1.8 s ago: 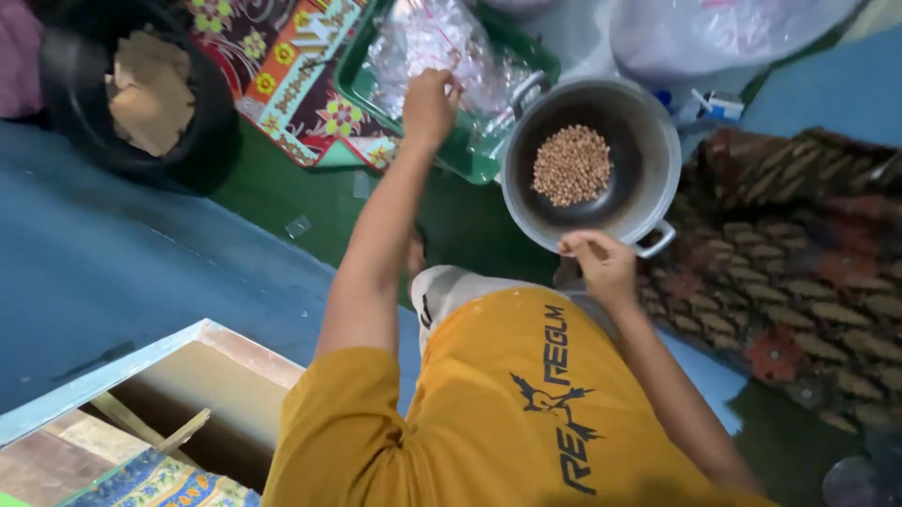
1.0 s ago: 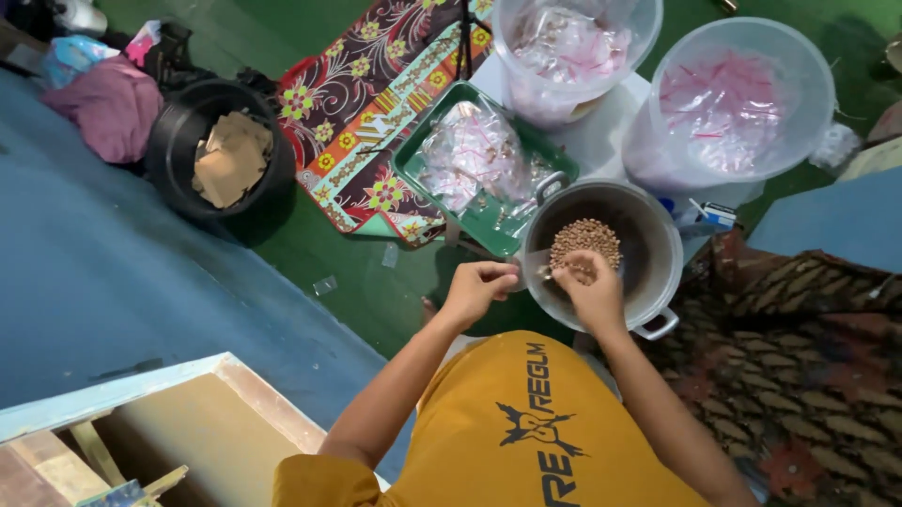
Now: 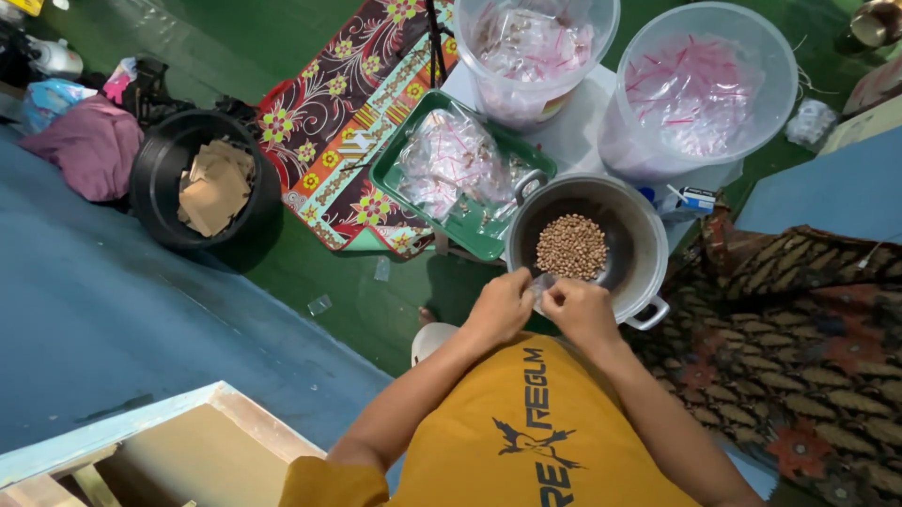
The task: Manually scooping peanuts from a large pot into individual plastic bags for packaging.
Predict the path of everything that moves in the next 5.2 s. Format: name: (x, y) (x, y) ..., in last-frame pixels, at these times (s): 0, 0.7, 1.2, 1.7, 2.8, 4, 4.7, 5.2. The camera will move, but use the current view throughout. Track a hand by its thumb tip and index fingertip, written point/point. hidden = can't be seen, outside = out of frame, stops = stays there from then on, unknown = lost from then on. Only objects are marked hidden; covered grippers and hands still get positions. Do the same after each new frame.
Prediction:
small clear plastic bag: (540, 287) (567, 250) (614, 207) hidden hidden hidden hidden hidden
left hand: (530, 292)/(528, 294) (526, 267)/(524, 257) (478, 285)/(478, 281) (444, 269)/(444, 267) (465, 177)/(457, 170) (496, 283)/(497, 268) (531, 291)/(528, 276) (505, 281)/(506, 290)
right hand: (546, 294)/(551, 300) (609, 254)/(607, 249) (636, 206)/(636, 196) unknown

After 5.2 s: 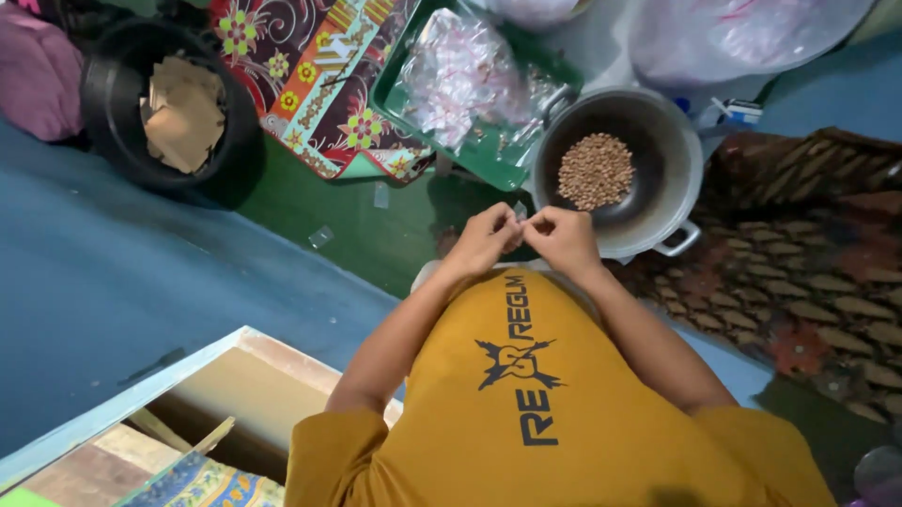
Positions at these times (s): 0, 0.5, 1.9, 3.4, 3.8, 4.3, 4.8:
small clear plastic bag: (519, 220) (535, 220) hidden (521, 226) (519, 214) (593, 220) (589, 198)
left hand: (515, 221)/(516, 230) (518, 214)/(517, 206) (449, 202)/(448, 197) (533, 245)/(528, 237) (535, 236)/(533, 240) (587, 236)/(579, 240) (559, 211)/(558, 214)
right hand: (527, 228)/(530, 230) (557, 220)/(559, 197) (547, 182)/(538, 169) (528, 233)/(533, 223) (544, 231)/(539, 222) (589, 240)/(612, 198) (622, 201)/(628, 190)

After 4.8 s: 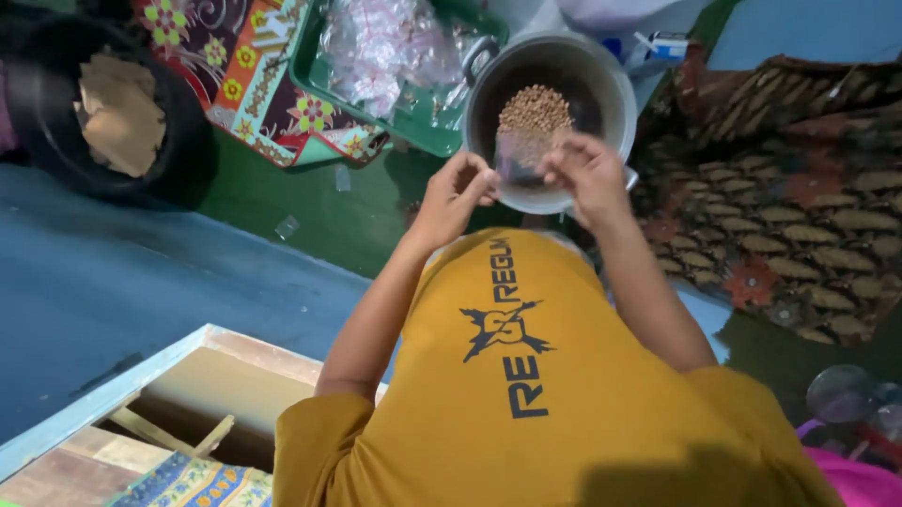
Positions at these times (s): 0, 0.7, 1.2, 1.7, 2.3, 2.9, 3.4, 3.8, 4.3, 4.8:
small clear plastic bag: (521, 155) (561, 106) (573, 83) hidden hidden hidden hidden hidden hidden hidden
small clear plastic bag: hidden hidden hidden hidden hidden (424, 166) (447, 204) (494, 178) (518, 176) (471, 167)
left hand: (487, 173)/(488, 176) (409, 203)/(409, 203) (428, 193)/(427, 194) (386, 165)/(384, 163) (344, 86)/(347, 80) (421, 140)/(425, 133) (458, 211)/(456, 183) (474, 193)/(472, 177) (516, 184)/(515, 176) (472, 185)/(468, 187)
right hand: (554, 153)/(559, 141) (586, 93)/(585, 79) (603, 64)/(610, 56) (617, 53)/(595, 38) (541, 173)/(535, 168) (453, 186)/(473, 127) (464, 204)/(469, 198) (518, 176)/(521, 168) (518, 184)/(520, 177) (480, 181)/(476, 176)

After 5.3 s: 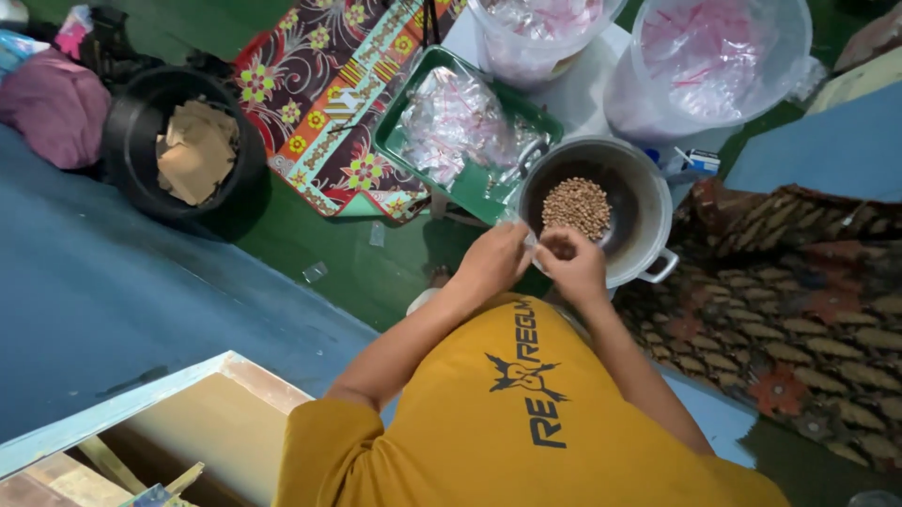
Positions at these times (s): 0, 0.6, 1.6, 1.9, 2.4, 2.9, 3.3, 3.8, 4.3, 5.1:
small clear plastic bag: (524, 237) (578, 210) hidden hidden hidden hidden hidden hidden hidden hidden
small clear plastic bag: hidden hidden hidden hidden hidden hidden hidden (466, 142) (493, 225) (549, 235)
left hand: (528, 250)/(524, 243) (530, 233)/(525, 232) (451, 240)/(449, 240) (431, 163)/(429, 164) (439, 110)/(438, 106) (436, 124)/(434, 119) (422, 121)/(419, 117) (470, 153)/(464, 151) (480, 225)/(476, 211) (548, 246)/(543, 240)
right hand: (538, 249)/(547, 232) (621, 214)/(622, 208) unknown

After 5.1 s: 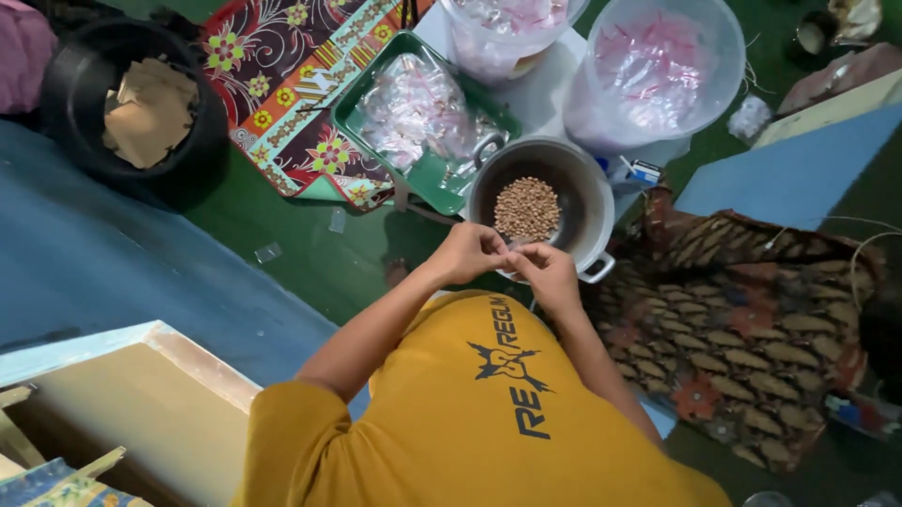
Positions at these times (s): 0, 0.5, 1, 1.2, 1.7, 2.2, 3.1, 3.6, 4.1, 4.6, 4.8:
small clear plastic bag: (509, 253) (540, 274) (546, 266) (537, 261) (516, 256) (529, 254) (592, 185) hidden hidden hidden hidden
left hand: (507, 265)/(503, 258) (538, 282)/(531, 282) (548, 277)/(542, 279) (537, 272)/(529, 276) (510, 260)/(503, 261) (515, 247)/(508, 250) (465, 256)/(465, 249) (438, 182)/(437, 160) (421, 136)/(422, 132) (434, 96)/(430, 96) (453, 104)/(453, 95)
right hand: (512, 256)/(515, 253) (542, 283)/(556, 293) (544, 282)/(543, 290) (535, 274)/(540, 288) (527, 254)/(532, 251) (559, 249)/(557, 246) (626, 188)/(627, 177) (679, 192)/(667, 172) (633, 287)/(622, 275) (622, 265)/(614, 257) (584, 256)/(585, 241)

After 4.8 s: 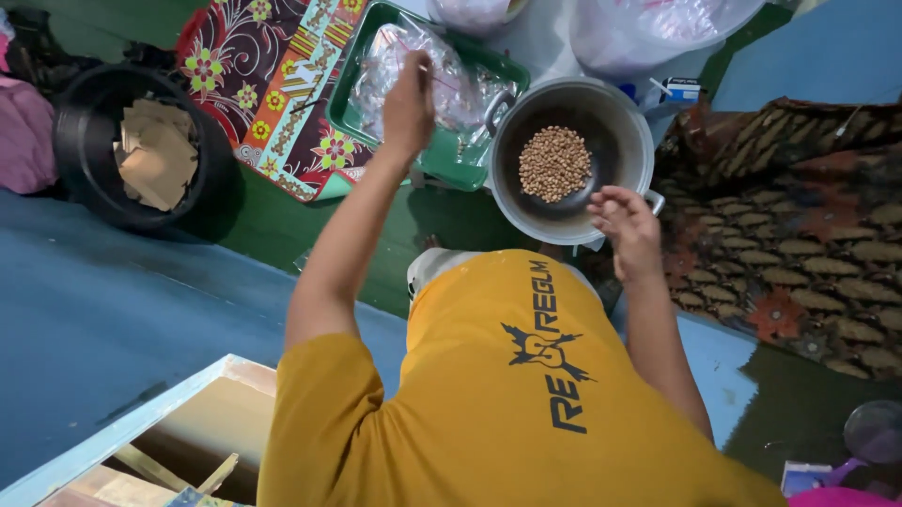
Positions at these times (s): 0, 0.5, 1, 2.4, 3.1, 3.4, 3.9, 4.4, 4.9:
small clear plastic bag: (441, 76) (546, 201) (542, 200) (499, 204) (569, 199) (558, 189) (559, 149) (567, 134) (589, 113)
left hand: (433, 76)/(430, 66) (548, 194)/(547, 176) (525, 209)/(520, 202) (489, 208)/(490, 214) (554, 199)/(545, 209) (539, 192)/(535, 201) (481, 201)/(479, 204) (423, 194)/(422, 196) (417, 176)/(415, 178)
right hand: (609, 207)/(607, 190) (550, 217)/(550, 198) (569, 197)/(565, 190) (508, 214)/(511, 209) (602, 195)/(590, 187) (590, 186)/(588, 178) (583, 145)/(586, 139) (585, 132)/(583, 124) (614, 113)/(611, 101)

